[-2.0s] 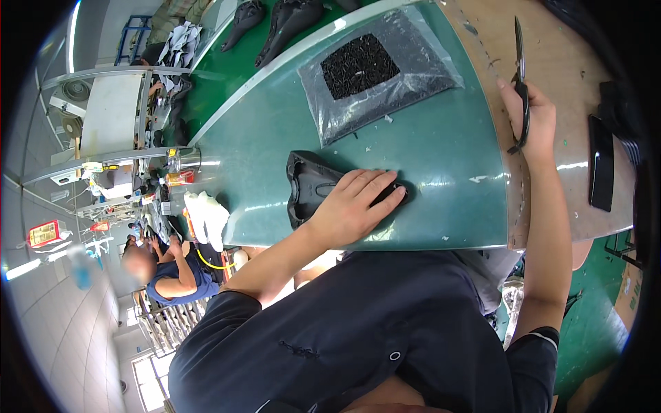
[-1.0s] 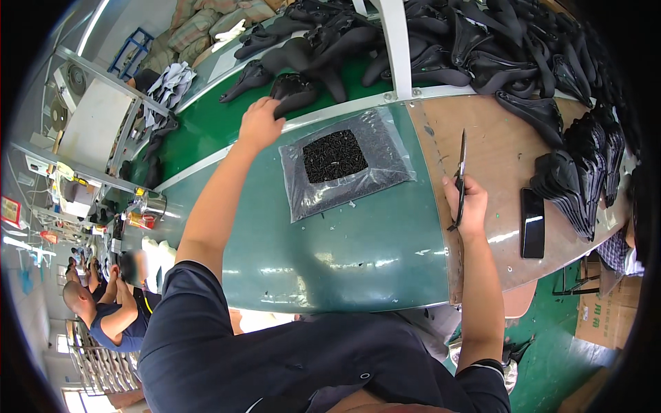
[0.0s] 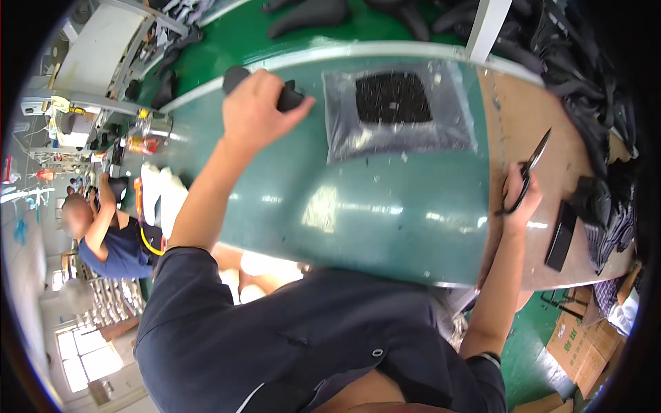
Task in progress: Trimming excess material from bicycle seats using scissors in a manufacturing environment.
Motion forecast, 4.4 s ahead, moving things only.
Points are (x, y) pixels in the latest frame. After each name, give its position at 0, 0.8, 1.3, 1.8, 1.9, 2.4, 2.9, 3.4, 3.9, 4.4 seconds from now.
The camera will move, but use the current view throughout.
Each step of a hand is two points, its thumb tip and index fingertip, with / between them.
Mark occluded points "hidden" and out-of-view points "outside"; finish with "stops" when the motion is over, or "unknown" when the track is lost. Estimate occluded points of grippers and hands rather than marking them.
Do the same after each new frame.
black-handled scissors: (527, 171) (483, 200) (435, 226) (425, 221) (425, 220) (423, 214) (425, 213) (415, 212) (436, 190) (491, 144)
black bicycle seat: (263, 91) (334, 203) (336, 201) (333, 198) (333, 199) stops
left hand: (308, 100)/(277, 95) (381, 218)/(389, 200) (377, 208)/(378, 204) (377, 207)/(377, 205) (376, 207)/(376, 204) (376, 203)/(376, 201) (375, 198)/(375, 195) (372, 200)/(372, 198) (358, 168)/(359, 171) (417, 293)/(440, 282)
right hand: (509, 163)/(509, 176) (474, 213)/(495, 204) (450, 235)/(465, 228) (447, 231)/(453, 225) (450, 231)/(455, 225) (439, 226)/(450, 214) (444, 230)/(453, 219) (427, 225)/(438, 213) (447, 201)/(461, 194) (479, 152)/(495, 157)

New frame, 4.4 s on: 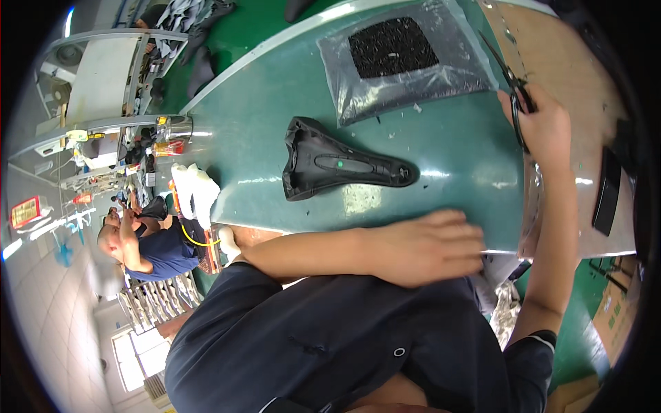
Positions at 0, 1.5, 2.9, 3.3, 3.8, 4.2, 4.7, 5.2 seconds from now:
black-handled scissors: (515, 88) (555, 97) (558, 112) (551, 104) (528, 140) (525, 147) (533, 163) (543, 181)
wide black bicycle seat: hidden outside outside (241, 45) (277, 28) outside outside outside
left hand: (448, 265)/(472, 252) outside/(142, 403) (297, 1)/(285, 3) (268, 53)/(280, 39) (310, 42)/(317, 38) outside (267, 12)/(260, 6) outside
right hand: (504, 97)/(524, 102) (535, 89)/(539, 108) (536, 107)/(540, 120) (530, 94)/(538, 110) (516, 148)/(531, 155) (524, 155)/(535, 163) (528, 162)/(538, 175) (532, 172)/(545, 191)

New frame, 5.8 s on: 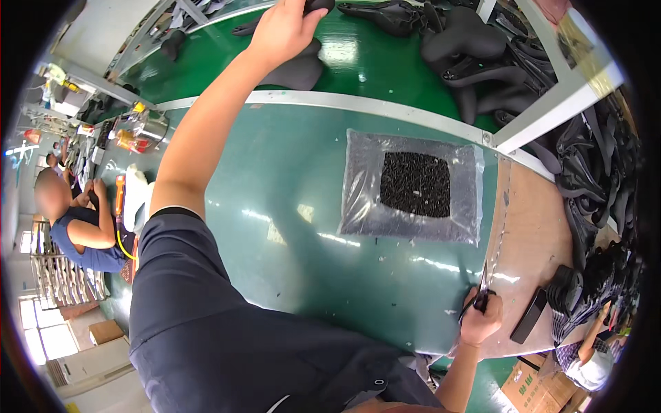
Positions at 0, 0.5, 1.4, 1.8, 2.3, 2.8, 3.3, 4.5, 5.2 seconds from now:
black-handled scissors: (482, 293) (473, 293) (433, 308) (424, 305) (442, 302) (443, 311) (427, 301) (427, 286) (431, 291)
black bicycle seat with green dot: (310, 6) (348, 304) (367, 310) (369, 307) (370, 306) (369, 301) (365, 297) (356, 288) (355, 285)
left hand: (321, 15)/(311, 3) (383, 301)/(387, 293) (388, 284)/(389, 284) (385, 286)/(387, 285) (382, 282)/(387, 283) (383, 287)/(391, 285) (383, 278)/(385, 279) (386, 276)/(384, 275) (380, 276)/(378, 278)
right hand: (476, 290)/(482, 300) (466, 296)/(479, 299) (442, 318)/(456, 315) (440, 318)/(449, 313) (456, 317)/(465, 311) (451, 320)/(466, 318) (442, 313)/(450, 306) (440, 298)/(449, 285) (440, 306)/(452, 297)

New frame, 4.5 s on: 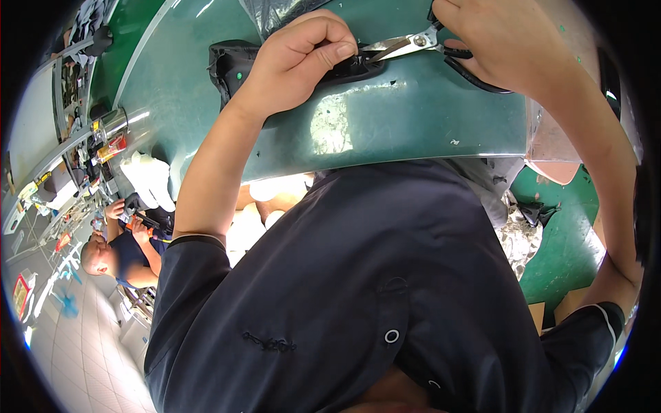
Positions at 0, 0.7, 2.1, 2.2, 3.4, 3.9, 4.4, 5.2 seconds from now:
black-handled scissors: (427, 40) (436, 43) (420, 53) (440, 28) (538, 19) (544, 30) (553, 40) (546, 24)
black bicycle seat with green dot: (277, 72) (274, 70) (264, 84) (264, 84) hidden hidden hidden hidden
left hand: (348, 50)/(347, 51) (328, 49)/(332, 55) (293, 38)/(308, 46) (294, 19)/(309, 27) unknown
right hand: (462, 53)/(460, 27) (467, 63)/(475, 39) (446, 49)/(456, 38) (462, 34)/(476, 24) (535, 28)/(553, 38) (541, 33)/(557, 43) (546, 40)/(563, 52) (543, 29)/(558, 35)

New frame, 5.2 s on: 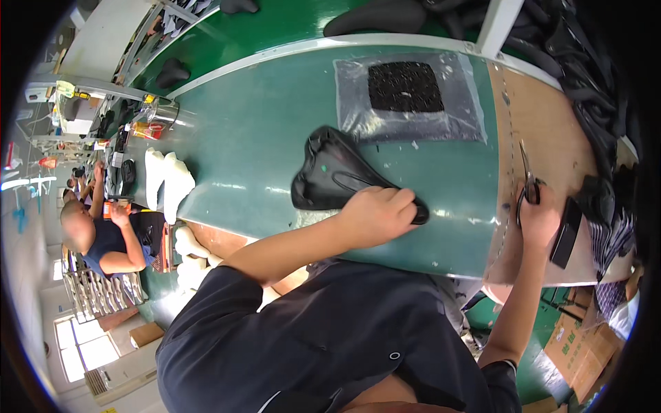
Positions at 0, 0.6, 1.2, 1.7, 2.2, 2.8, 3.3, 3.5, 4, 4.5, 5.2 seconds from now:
black-handled scissors: (530, 182) (493, 234) (475, 228) (474, 224) (479, 228) (497, 237) (471, 227) (467, 225) (469, 224) (459, 215) (463, 216)
black bicycle seat with green dot: (346, 181) (378, 194) (378, 193) (374, 193) (379, 194) (380, 192) (376, 191) (378, 190) (378, 191) (374, 190) (378, 194)
left hand: (402, 225)/(396, 213) (429, 218)/(441, 206) (428, 205)/(433, 201) (432, 206)/(435, 204) (431, 201)/(432, 199) (424, 209)/(434, 206) (423, 197)/(427, 196) (423, 198)/(427, 198) (424, 193)/(425, 194) (422, 196)/(425, 197) (430, 194)/(423, 191)
right hand: (526, 186)/(536, 190) (497, 251)/(512, 245) (487, 243)/(500, 237) (496, 239)/(503, 233) (501, 251)/(506, 242) (504, 255)/(520, 248) (479, 252)/(498, 237) (475, 248)/(492, 234) (488, 239)/(496, 231) (474, 233)/(484, 218) (463, 224)/(476, 212)

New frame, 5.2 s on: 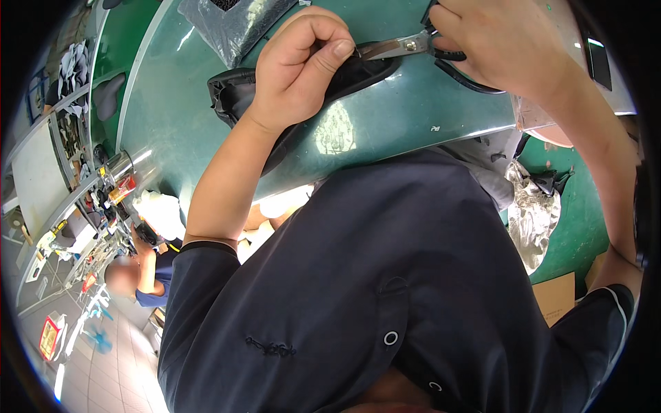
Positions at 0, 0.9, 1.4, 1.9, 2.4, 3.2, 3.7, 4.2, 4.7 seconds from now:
black-handled scissors: (418, 43) outside outside outside outside outside outside (492, 14) (443, 70)
black bicycle seat with green dot: (279, 95) (269, 99) (120, 4) hidden hidden hidden hidden hidden hidden
black bicycle seat with green dot: outside outside outside outside outside hidden (141, 114) (226, 111) (233, 103)
left hand: (345, 44)/(339, 47) (392, 117)/(419, 49) outside outside outside (119, 13)/(111, 2) (223, 107)/(174, 125) (340, 107)/(322, 81) (329, 86)/(334, 77)
right hand: (429, 54)/(435, 26) outside outside outside outside outside outside (490, 25)/(510, 19) (467, 81)/(484, 66)

